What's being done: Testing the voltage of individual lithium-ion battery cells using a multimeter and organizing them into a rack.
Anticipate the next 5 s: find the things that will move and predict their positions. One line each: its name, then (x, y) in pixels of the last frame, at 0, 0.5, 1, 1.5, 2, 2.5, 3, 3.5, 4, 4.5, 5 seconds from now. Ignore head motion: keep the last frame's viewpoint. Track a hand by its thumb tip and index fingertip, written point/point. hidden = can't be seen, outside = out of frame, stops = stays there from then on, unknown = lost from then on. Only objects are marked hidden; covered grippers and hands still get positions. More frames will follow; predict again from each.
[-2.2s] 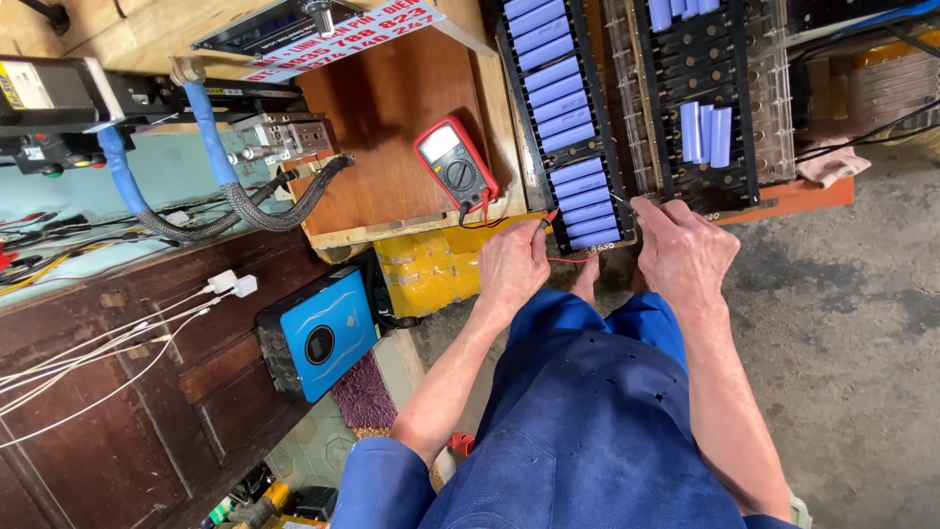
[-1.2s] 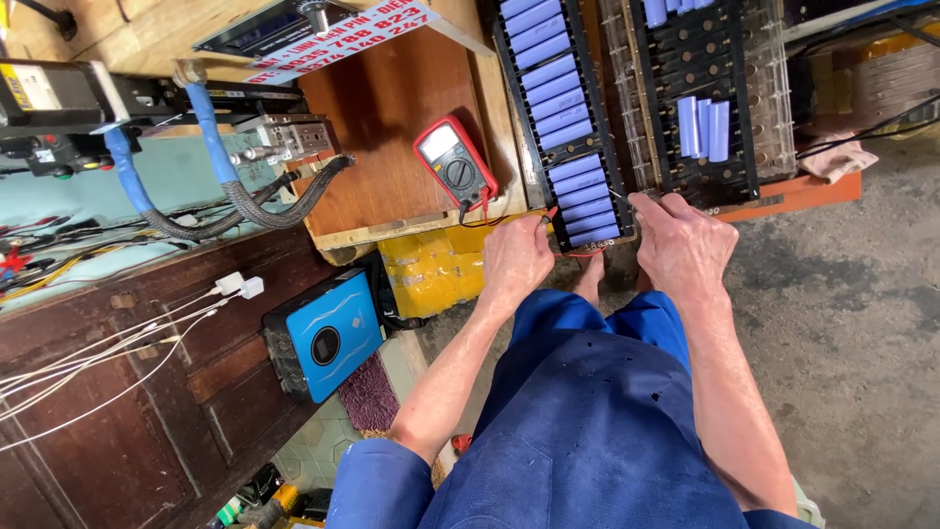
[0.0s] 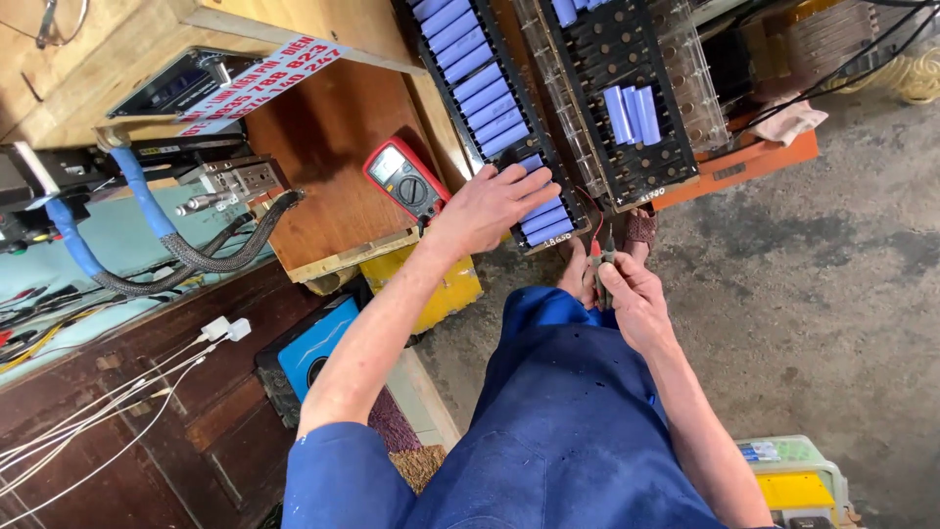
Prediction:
red multimeter probe: (595, 253) (589, 250) (594, 236) (592, 234) (571, 274) (596, 268) (560, 307) (565, 304) (562, 307) (608, 274) (655, 282)
black multimeter probe: (607, 262) (602, 257) (602, 244) (600, 242) (574, 280) (574, 269) (552, 263) (549, 265) (551, 265) (596, 268) (647, 268)
purple lithium-ion cell: (540, 193) (540, 193) (534, 196) (550, 246) (550, 308) (546, 300) (533, 278) (539, 278) (537, 278) (579, 297) hidden
left hand: (499, 221)/(556, 184) (504, 226)/(558, 184) (501, 227)/(560, 193) (556, 255)/(555, 220) (554, 304)/(561, 270) (545, 291)/(547, 268) (524, 268)/(521, 256) (527, 269)/(522, 258) (525, 270)/(521, 258) (592, 285)/(589, 256) outside
right hand: (598, 267)/(584, 260) (587, 262)/(577, 254) (603, 258)/(596, 234) (603, 251)/(600, 223) (571, 280)/(576, 255) (568, 279)/(595, 229) (559, 305)/(555, 302) (567, 305)/(559, 300) (564, 307)/(555, 300) (584, 287)/(604, 234) (637, 275)/(631, 266)

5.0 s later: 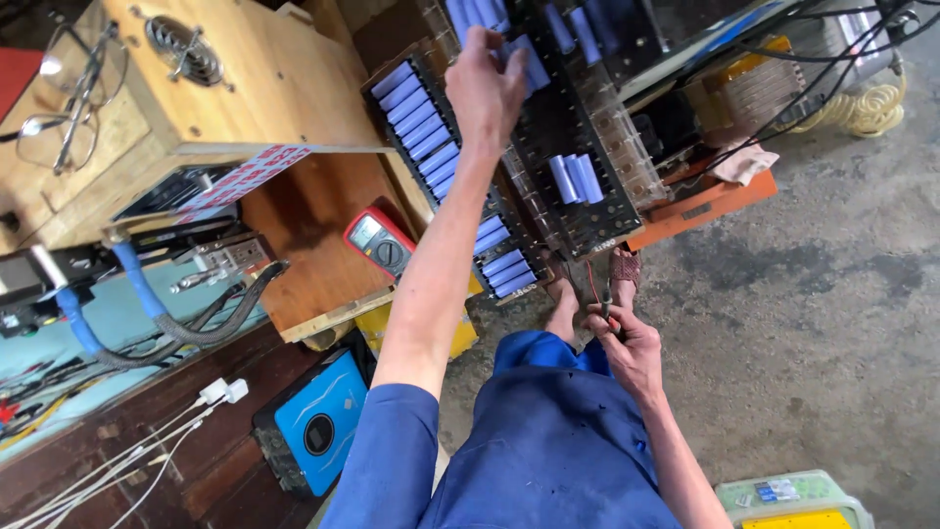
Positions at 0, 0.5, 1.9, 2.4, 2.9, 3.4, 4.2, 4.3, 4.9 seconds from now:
red multimeter probe: (613, 323) (628, 322) (563, 318) (561, 312) (545, 326) (533, 358) stops
black multimeter probe: (604, 310) (619, 311) (549, 298) (547, 296) (529, 320) (518, 312) (520, 321) stops
purple lithium-ion cell: (502, 263) (502, 263) (503, 265) (496, 289) (494, 355) (504, 334) (513, 334) stops
left hand: (521, 51)/(505, 51) (515, 128)/(512, 122) (479, 272)/(526, 253) (507, 300)/(504, 272) (505, 347)/(507, 325) (500, 320)/(501, 309) stops
right hand: (595, 317)/(590, 309) (612, 320)/(610, 302) (542, 304)/(540, 314) (544, 304)/(547, 286) (539, 314)/(534, 302) (538, 361)/(528, 346) stops

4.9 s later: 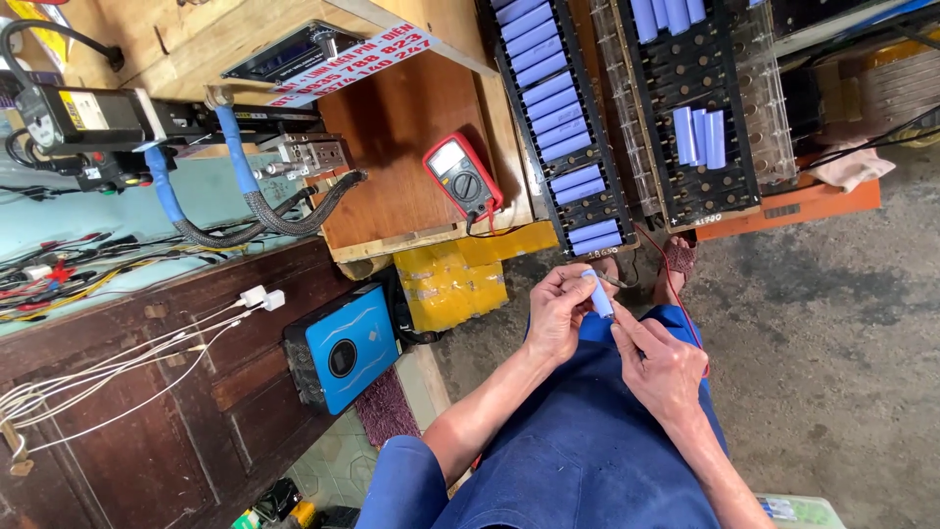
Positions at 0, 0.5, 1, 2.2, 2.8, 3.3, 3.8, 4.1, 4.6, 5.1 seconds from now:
red multimeter probe: (621, 326) (632, 321) (653, 274) (646, 259) stops
black multimeter probe: (613, 282) (619, 307) (643, 289) (640, 250) stops
purple lithium-ion cell: (598, 292) (596, 325) (606, 223) (594, 226) (592, 227) (590, 223) stops
purple lithium-ion cell: (684, 135) (684, 135) (684, 135) (684, 135) (684, 135) (684, 135) (683, 140) (598, 183) (588, 209) (588, 209)
left hand: (596, 275)/(593, 269) (612, 316)/(615, 293) (622, 236)/(627, 214) (559, 232)/(617, 221) (560, 231)/(617, 217) (694, 193)/(709, 122) (692, 175)/(688, 112) (579, 205)/(618, 173) (547, 232)/(619, 199) (554, 216)/(614, 205)
right hand: (620, 326)/(612, 313) (599, 333)/(613, 283) (639, 273)/(628, 269) (628, 247)/(617, 254) (630, 246)/(619, 251) (631, 247)/(620, 263) stops

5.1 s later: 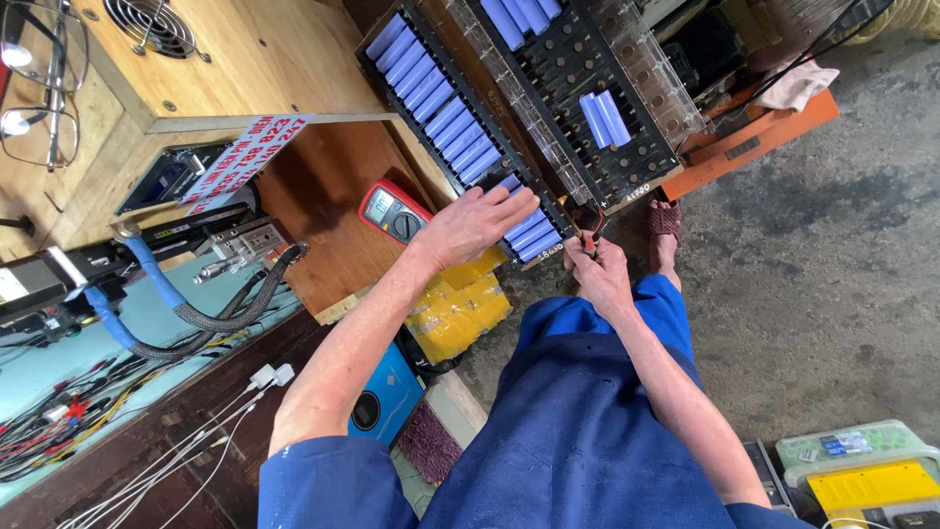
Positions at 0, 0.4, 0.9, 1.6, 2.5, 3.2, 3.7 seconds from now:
black multimeter probe: (580, 240) (578, 238) (579, 244) (598, 248) (601, 241) stops
left hand: (490, 230)/(538, 204) (524, 221)/(504, 173) (563, 183)/(497, 143) (573, 221)/(512, 181) (419, 148)/(408, 129) (438, 67)/(405, 81) (441, 81)/(401, 97)
right hand: (573, 238)/(568, 259) (572, 237)/(565, 255) (571, 246)/(563, 261) (584, 245)/(578, 262) (573, 244)/(571, 267) (573, 246)/(582, 272) (575, 245)/(587, 272)

